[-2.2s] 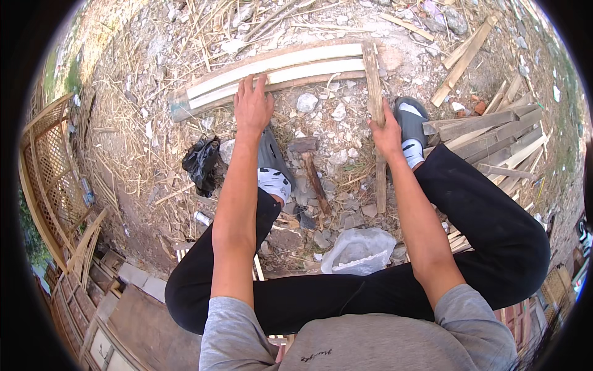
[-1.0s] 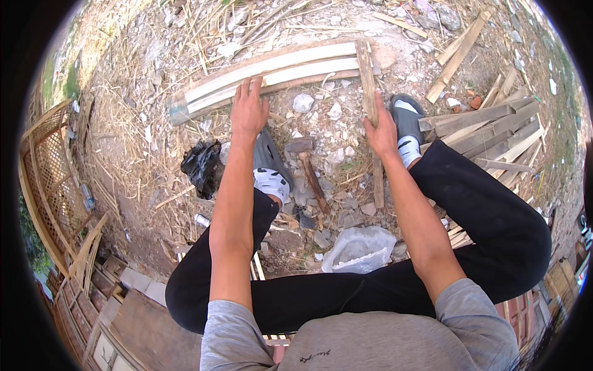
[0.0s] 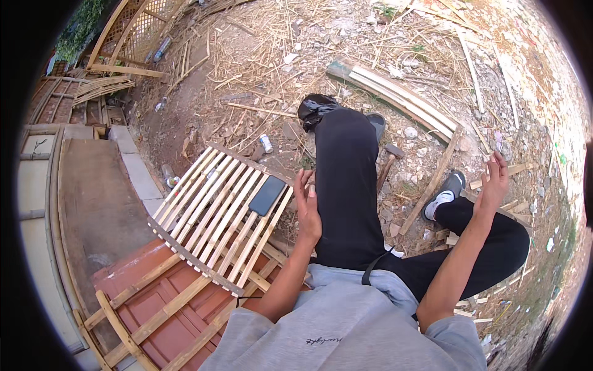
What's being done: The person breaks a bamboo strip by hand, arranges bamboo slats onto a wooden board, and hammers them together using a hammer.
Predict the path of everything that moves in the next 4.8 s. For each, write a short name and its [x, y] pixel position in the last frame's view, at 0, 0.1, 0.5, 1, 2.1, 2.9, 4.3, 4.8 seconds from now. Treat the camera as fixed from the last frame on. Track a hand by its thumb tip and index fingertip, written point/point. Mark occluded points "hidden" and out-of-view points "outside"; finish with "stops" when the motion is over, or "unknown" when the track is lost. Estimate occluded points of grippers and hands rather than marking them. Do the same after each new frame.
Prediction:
black plastic bag: [317, 109] [317, 109] [317, 109] [318, 116] [303, 122] [297, 123] [326, 116] [326, 116]
left hand: [309, 189]/[301, 169] [309, 194]/[304, 176] [335, 133]/[335, 123] [330, 124]/[323, 122] [305, 118]/[292, 109] [297, 123]/[294, 122] [313, 116]/[322, 116] [356, 125]/[327, 123]
right hand: [493, 159]/[494, 153] [507, 166]/[508, 158] [532, 249]/[536, 243] [534, 244]/[533, 239] [535, 245]/[533, 239] [534, 245]/[533, 239] [511, 233]/[515, 228] [495, 215]/[497, 215]

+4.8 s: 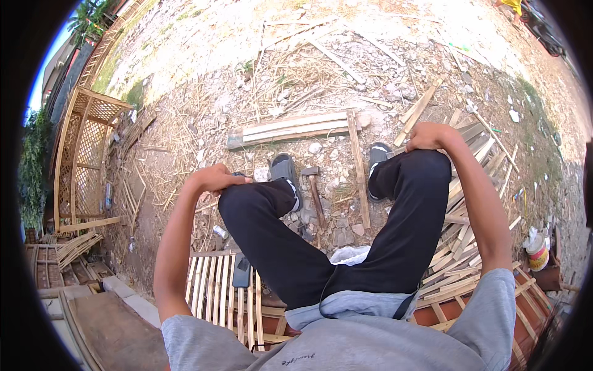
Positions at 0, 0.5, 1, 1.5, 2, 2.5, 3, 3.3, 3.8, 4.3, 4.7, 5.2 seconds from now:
hammer with wooden handle: [314, 192] [314, 192] [314, 192] [312, 196] [322, 193] [346, 163] [366, 152] [368, 155] [366, 148] [365, 148] [364, 146] [358, 144]
left hand: [243, 177]/[225, 190] [243, 175]/[234, 178] [297, 135]/[301, 127] [309, 107]/[303, 103] [345, 114]/[341, 114] [327, 119]/[325, 117] [356, 128]/[355, 123] [353, 127]/[352, 124] stops
right hand: [410, 148]/[417, 146] [414, 138]/[416, 136] [320, 150]/[325, 150] [310, 208]/[322, 204] [318, 200]/[322, 195] [338, 174]/[341, 175] [357, 162]/[363, 163] [355, 164]/[360, 167] [355, 160]/[359, 161] [352, 158]/[358, 158] [352, 156]/[358, 156] [350, 153]/[359, 151]

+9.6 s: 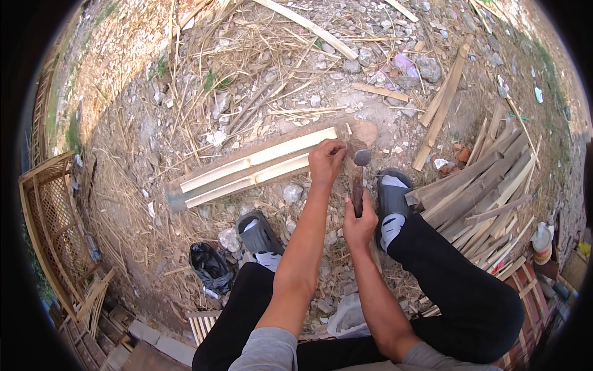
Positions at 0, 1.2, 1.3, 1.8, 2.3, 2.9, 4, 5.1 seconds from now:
hammer with wooden handle: [358, 177] [365, 176] [366, 176] [359, 172] [359, 169] [361, 170] [359, 176] [376, 155]
left hand: [344, 149]/[342, 145] [356, 166]/[341, 127] [356, 165]/[342, 126] [353, 163]/[342, 126] [353, 162]/[342, 125] [354, 160]/[341, 124] [353, 160]/[342, 125] [349, 162]/[344, 125]
right hand: [349, 200]/[361, 188] [353, 202]/[366, 190] [354, 201]/[367, 189] [351, 199]/[362, 186] [355, 196]/[365, 181] [355, 196]/[365, 182] [358, 199]/[369, 185] [400, 159]/[399, 150]

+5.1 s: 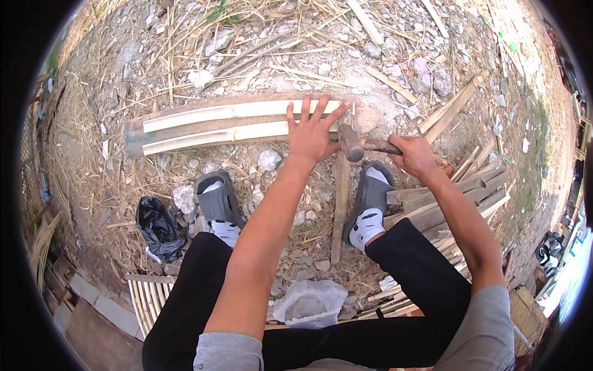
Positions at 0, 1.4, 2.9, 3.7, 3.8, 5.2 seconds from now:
hammer with wooden handle: [369, 145] [381, 159] [390, 158] [417, 132] [424, 134] [415, 118]
long brownish bamboo strip: [342, 180] [342, 180] [342, 180] [342, 180] [342, 180] [341, 208]
pale bamboo slat: [241, 110] [241, 110] [241, 110] [241, 110] [241, 110] [238, 94]
pale bamboo slat: [241, 133] [241, 133] [241, 133] [241, 133] [241, 133] [235, 114]
left hand: [339, 143]/[347, 104] [346, 146]/[347, 103] [348, 146]/[346, 103] [354, 156]/[331, 122] [353, 162]/[326, 134] [342, 161]/[340, 170]
right hand: [392, 156]/[394, 147] [389, 158]/[391, 154] [386, 159]/[388, 154] [433, 154]/[431, 146] [440, 158]/[437, 150] [396, 145]/[393, 153]

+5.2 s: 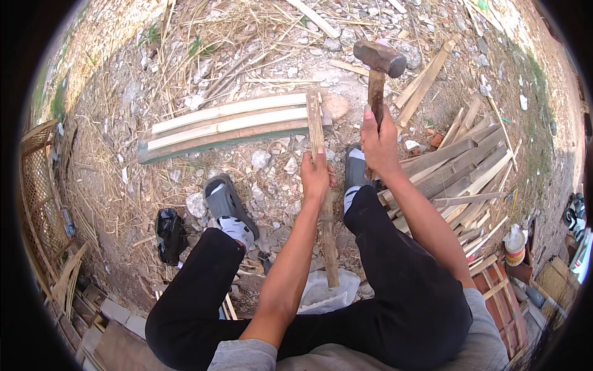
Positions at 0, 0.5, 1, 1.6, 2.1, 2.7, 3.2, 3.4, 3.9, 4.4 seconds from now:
hammer with wooden handle: [376, 93] [380, 93] [378, 90] [366, 107] [463, 119] [526, 276] [528, 312] [555, 297] hidden hidden
long brownish bamboo strip: [322, 185] [319, 183] [312, 181] [307, 165] [182, 284] [159, 356] [143, 324] [97, 291] hidden [68, 51]
pale bamboo slat: [229, 109] [231, 102] [227, 101] [222, 85] [151, 50] [154, 73] [230, 108] [258, 115] [197, 140] [198, 182]
pale bamboo slat: [228, 125] [229, 119] [224, 117] [222, 99] [139, 85] [156, 169] [219, 154] [228, 146] [172, 146] [176, 175]
left hand: [324, 148]/[326, 157] [321, 150]/[322, 160] [315, 148]/[317, 160] [309, 129]/[313, 146] [160, 292]/[163, 297] outside [130, 323]/[135, 317] [101, 291]/[126, 274] [64, 228]/[47, 206] [157, 70]/[88, 94]
right hand: [362, 120]/[367, 130] [369, 116]/[368, 125] [374, 112]/[373, 126] [369, 125]/[372, 136] [452, 139]/[450, 141] [446, 337]/[465, 268] [441, 360]/[462, 304] [494, 347]/[504, 302] [531, 347]/[534, 301] unknown

